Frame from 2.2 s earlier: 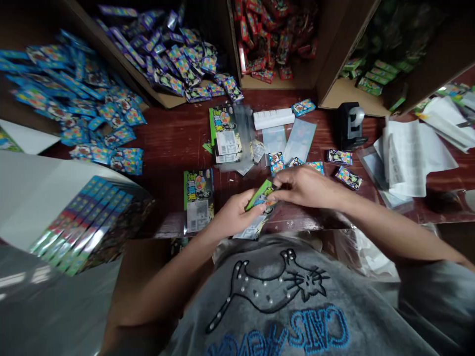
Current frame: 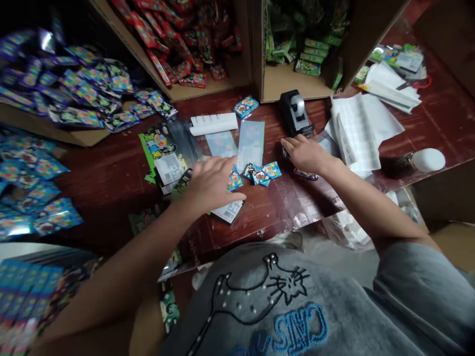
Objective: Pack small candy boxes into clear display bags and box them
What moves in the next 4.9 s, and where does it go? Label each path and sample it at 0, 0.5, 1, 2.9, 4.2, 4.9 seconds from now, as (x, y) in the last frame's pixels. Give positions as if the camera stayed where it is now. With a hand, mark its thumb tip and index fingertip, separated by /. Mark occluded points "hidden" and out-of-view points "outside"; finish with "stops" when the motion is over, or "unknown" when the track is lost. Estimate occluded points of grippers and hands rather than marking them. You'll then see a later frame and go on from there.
green and black printed display bag: (221, 205) (221, 205) (221, 205) (221, 205) (221, 205) (231, 228)
blue candy box: (235, 179) (279, 200) (275, 212) (283, 199) (283, 199) (273, 214)
purple candy box: (306, 174) (301, 195) (289, 208) (289, 204) hidden (282, 212)
green candy box: hidden hidden hidden (328, 187) (334, 198) (309, 192)
left hand: (238, 191)/(232, 159) (280, 220)/(282, 192) (278, 227)/(276, 203) unknown
right hand: (292, 154)/(282, 139) (295, 201)/(299, 182) (286, 227)/(277, 187) (323, 196)/(324, 167) (326, 216)/(334, 175) (277, 232)/(262, 201)

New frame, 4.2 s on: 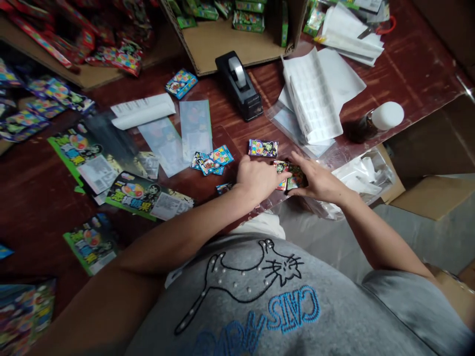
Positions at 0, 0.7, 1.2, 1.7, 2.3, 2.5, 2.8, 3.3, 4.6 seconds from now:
green and black printed display bag: (148, 199) (185, 229) (194, 221) (204, 214) (206, 212) (209, 210) (209, 210) (214, 209) (198, 210)
blue candy box: (223, 189) (218, 207) (216, 211) hidden hidden hidden hidden hidden hidden
purple candy box: hidden (241, 201) (239, 202) (239, 200) (232, 197) hidden hidden hidden hidden
red candy box: (282, 176) hidden hidden (252, 196) (244, 193) (242, 195) (242, 196) (240, 194) hidden
green candy box: (297, 176) (270, 174) (270, 174) (268, 180) (265, 189) (259, 190) (258, 189) (253, 193) hidden
left hand: (287, 174)/(264, 180) (207, 243)/(191, 208) (218, 231)/(198, 200) (227, 228)/(212, 194) (229, 222)/(214, 191) (232, 223)/(217, 190) (232, 223)/(220, 191) (235, 220)/(220, 190) (182, 203)/(171, 180)
right hand: (289, 197)/(290, 151) (237, 223)/(216, 193) (234, 224)/(213, 193) (247, 220)/(227, 186) (255, 218)/(230, 179) (253, 213)/(233, 184) (249, 214)/(228, 185) (260, 210)/(239, 177) (193, 185)/(183, 178)

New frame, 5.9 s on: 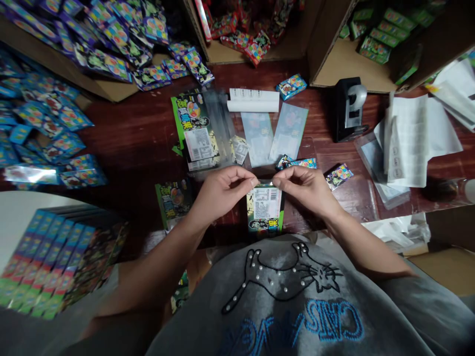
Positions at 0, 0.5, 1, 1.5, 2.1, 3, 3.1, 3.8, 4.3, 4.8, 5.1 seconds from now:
green and black printed display bag: (264, 208) (262, 206) (258, 200) (258, 200) (260, 200) (263, 204) (263, 203) (257, 204) (255, 205) (246, 156) (274, 217)
curled white sticker sheet: (253, 101) (253, 101) (253, 104) (253, 113) (254, 102) (254, 102) (254, 102) (254, 102) (254, 106) (257, 104) (257, 104)
left hand: (259, 182)/(256, 184) (256, 184)/(256, 186) (232, 97)/(230, 72) (237, 103)/(237, 77) (254, 174)/(256, 170) (257, 186)/(256, 182) (258, 186)/(256, 184) (250, 188)/(245, 182) (249, 189)/(256, 182) (227, 193)/(199, 162) (258, 211)/(247, 193)
right hand: (273, 181)/(273, 182) (266, 133)/(259, 133) (252, 93)/(249, 92) (255, 101)/(252, 99) (272, 153)/(277, 153) (275, 173)/(273, 152) (270, 185)/(262, 168) (249, 139)/(239, 112) (258, 100)/(253, 101) (301, 177)/(332, 149) (278, 189)/(307, 150)

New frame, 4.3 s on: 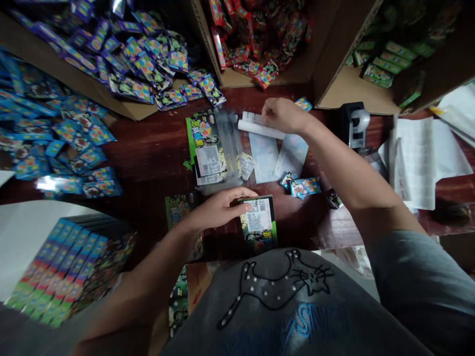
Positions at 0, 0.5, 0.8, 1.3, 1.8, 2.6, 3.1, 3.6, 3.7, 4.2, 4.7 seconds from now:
green and black printed display bag: (259, 222) (248, 171) (273, 227) (267, 236) (265, 241) (271, 249) (263, 250) (181, 221) (172, 216) (161, 212) (161, 212)
green and black printed display bag: hidden hidden hidden hidden hidden hidden hidden (169, 160) (169, 160) (187, 166) (189, 147)
left hand: (253, 206)/(260, 199) (232, 210)/(208, 180) (262, 229)/(252, 209) (253, 216)/(249, 212) (262, 221)/(258, 216) (264, 229)/(264, 226) (255, 230)/(256, 225) (204, 236)/(186, 217) (189, 233)/(175, 213) (206, 169)/(184, 153) (184, 148)/(169, 121)
right hand: (265, 120)/(261, 121) (305, 198)/(336, 171) (282, 208)/(311, 171) (282, 219)/(298, 184) (276, 224)/(283, 178) (292, 243)/(286, 224) (265, 233)/(268, 227) (172, 193)/(171, 186) (196, 192)/(184, 163) (219, 192)/(224, 188) (229, 176)/(217, 155)

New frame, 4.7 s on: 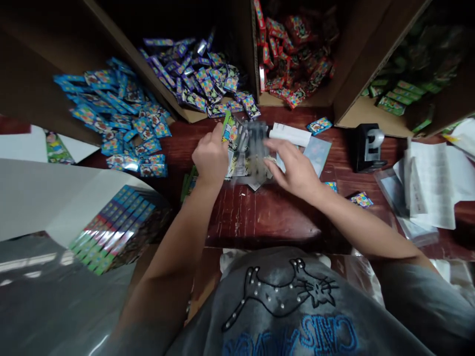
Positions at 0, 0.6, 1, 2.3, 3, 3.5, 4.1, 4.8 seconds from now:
purple candy box: (361, 200) (361, 200) (361, 200) (361, 200) (358, 213) (356, 216) (356, 216) hidden
green and black printed display bag: (233, 144) (253, 178) (285, 209) (276, 205) (299, 200) stops
blue candy box: (308, 186) (308, 186) (308, 186) (308, 186) (327, 231) (317, 224) stops
red candy box: hidden hidden hidden (298, 100) (298, 100) (316, 112) (350, 134) (381, 215)
left hand: (226, 146)/(220, 126) (255, 184)/(253, 172) (272, 224)/(273, 199) (276, 208)/(269, 204) (342, 229)/(344, 230) (309, 113)/(312, 94) (355, 142)/(351, 125) (381, 219)/(391, 205)
right hand: (265, 164)/(258, 149) (267, 167)/(271, 148) (289, 215)/(299, 219) (299, 231)/(294, 212) (351, 210)/(355, 203) (388, 125)/(395, 112) (392, 102)/(405, 93) (391, 215)/(387, 221)

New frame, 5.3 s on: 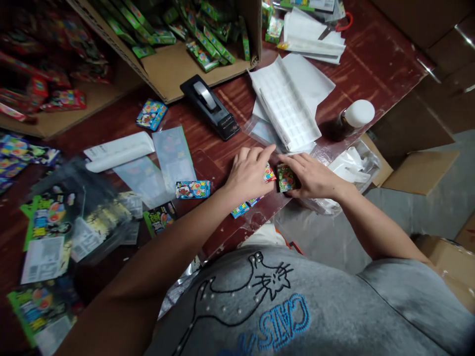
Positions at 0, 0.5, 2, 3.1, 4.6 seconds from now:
green and black printed display bag: (163, 225) (163, 225) (190, 241) (187, 249) (184, 253)
blue candy box: (240, 210) hidden (232, 192) (229, 194) (226, 211)
red candy box: (269, 174) (259, 184) hidden hidden (257, 191)
green candy box: (287, 178) (272, 181) (259, 198) stops
left hand: (270, 181)/(274, 146) (258, 211)/(257, 180) (216, 242)/(191, 214) (207, 254)/(179, 224) (206, 257)/(175, 220)
right hand: (288, 191)/(278, 158) (278, 199)/(267, 162) (232, 218)/(218, 187) (223, 221)/(218, 189) (226, 235)/(212, 213)

